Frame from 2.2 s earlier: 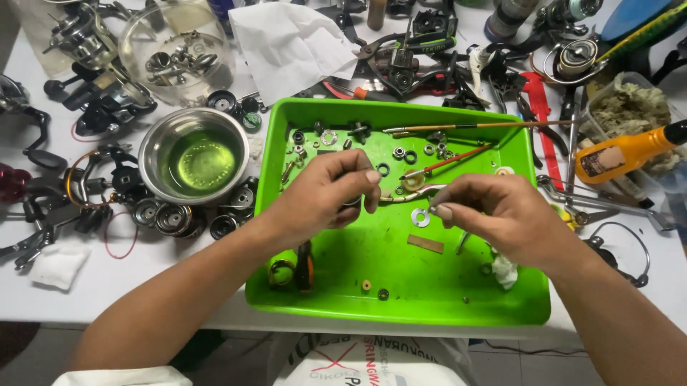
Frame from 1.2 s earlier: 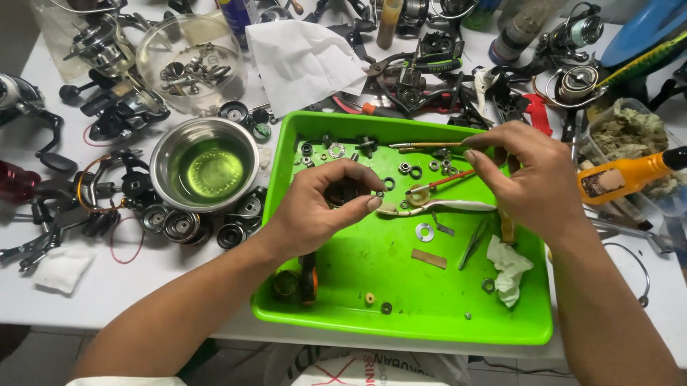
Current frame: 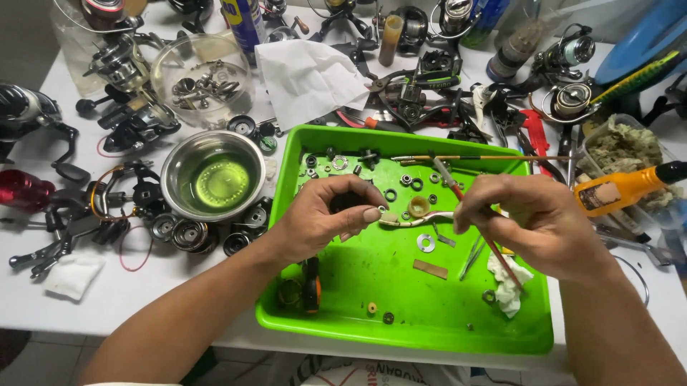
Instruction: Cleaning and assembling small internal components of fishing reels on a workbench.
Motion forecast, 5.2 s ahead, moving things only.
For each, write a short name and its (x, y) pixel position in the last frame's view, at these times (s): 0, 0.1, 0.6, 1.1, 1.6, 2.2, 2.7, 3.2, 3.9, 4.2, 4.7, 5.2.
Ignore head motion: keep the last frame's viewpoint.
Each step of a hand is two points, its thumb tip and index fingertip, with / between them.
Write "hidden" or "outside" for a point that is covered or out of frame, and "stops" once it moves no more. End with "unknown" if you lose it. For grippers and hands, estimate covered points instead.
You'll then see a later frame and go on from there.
red-handled paintbrush: (483, 231) (513, 244) (527, 227) (519, 234) (510, 247) (508, 250) (514, 245) (513, 258) (527, 250) (518, 258) (503, 266) (503, 266)
black round reel knob: (345, 202) (343, 200) (345, 205) (345, 206) (342, 203) (345, 209) (349, 216) (350, 219) (347, 216) (340, 209) stops
tiny metal bearing: (382, 209) (381, 208) (385, 215) (386, 217) (381, 214) (385, 218) (390, 223) (391, 226) (388, 221) (381, 213) stops
left hand: (377, 215)/(382, 208) (377, 215)/(381, 207) (380, 222)/(385, 214) (381, 222)/(386, 214) (377, 218)/(383, 213) (382, 226)/(382, 214) (387, 231)/(387, 221) (388, 234)/(388, 224) (384, 228)/(389, 218) (376, 218)/(386, 209) (374, 213)/(385, 208) (373, 218)/(377, 212)
right hand: (478, 218)/(462, 208) (493, 221)/(465, 218) (460, 229)/(435, 222) (451, 232)/(427, 227) (452, 237)/(426, 235) (451, 237)/(427, 234) (459, 237)/(436, 236) (461, 247)/(436, 245) (475, 239)/(452, 234) (460, 239)/(436, 232) (443, 242)/(423, 236) (450, 242)/(426, 233)

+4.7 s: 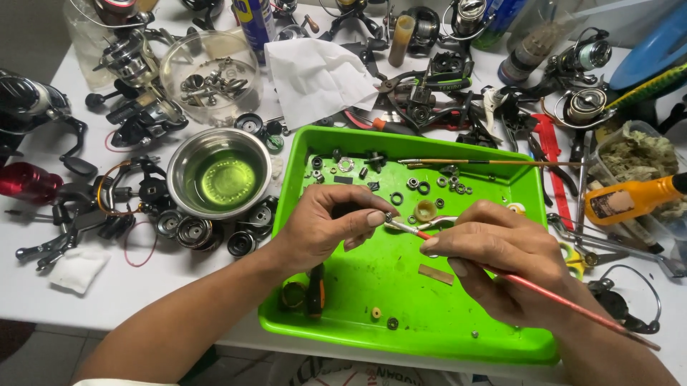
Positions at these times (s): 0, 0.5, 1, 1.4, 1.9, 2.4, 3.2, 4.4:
red-handled paintbrush: (517, 281) (520, 282) (505, 285) (534, 255) (490, 222) (393, 292) (468, 233) (462, 230)
black round reel knob: (345, 209) (345, 210) (343, 206) (346, 207) (344, 201) (328, 191) (357, 234) (365, 235)
tiny metal bearing: (388, 216) (386, 217) (384, 215) (385, 216) (381, 207) (365, 188) (399, 228) (405, 232)
small tan bushing: (376, 313) (376, 313) (376, 313) (376, 313) (376, 313) (387, 279) (403, 229) (404, 232)
left hand: (381, 218)/(392, 213) (379, 223)/(383, 217) (377, 219)/(381, 215) (378, 219)/(382, 216) (376, 211)/(377, 207) (361, 194)/(360, 189) (395, 232)/(394, 228) (400, 240)/(397, 225)
right hand: (452, 251)/(432, 243) (460, 251)/(435, 240) (448, 258)/(423, 245) (497, 224)/(473, 214) (452, 243)/(446, 227) (378, 315)/(393, 307) (405, 243)/(410, 224) (406, 246)/(409, 225)

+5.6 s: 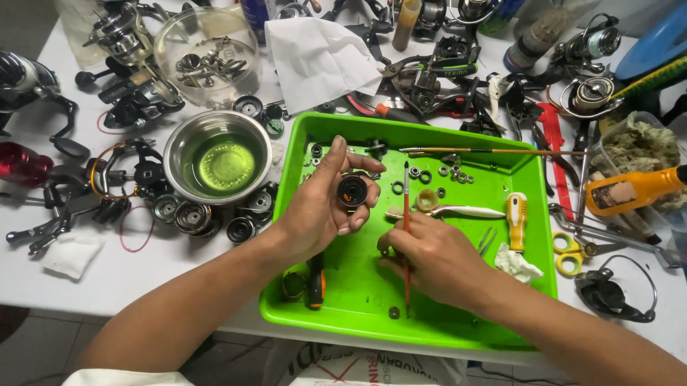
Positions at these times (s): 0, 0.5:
red-handled paintbrush: (407, 236) (503, 206)
left hand: (339, 141)/(380, 172) (360, 160)/(385, 173)
right hand: (380, 263)/(390, 248) (476, 199)/(456, 171)

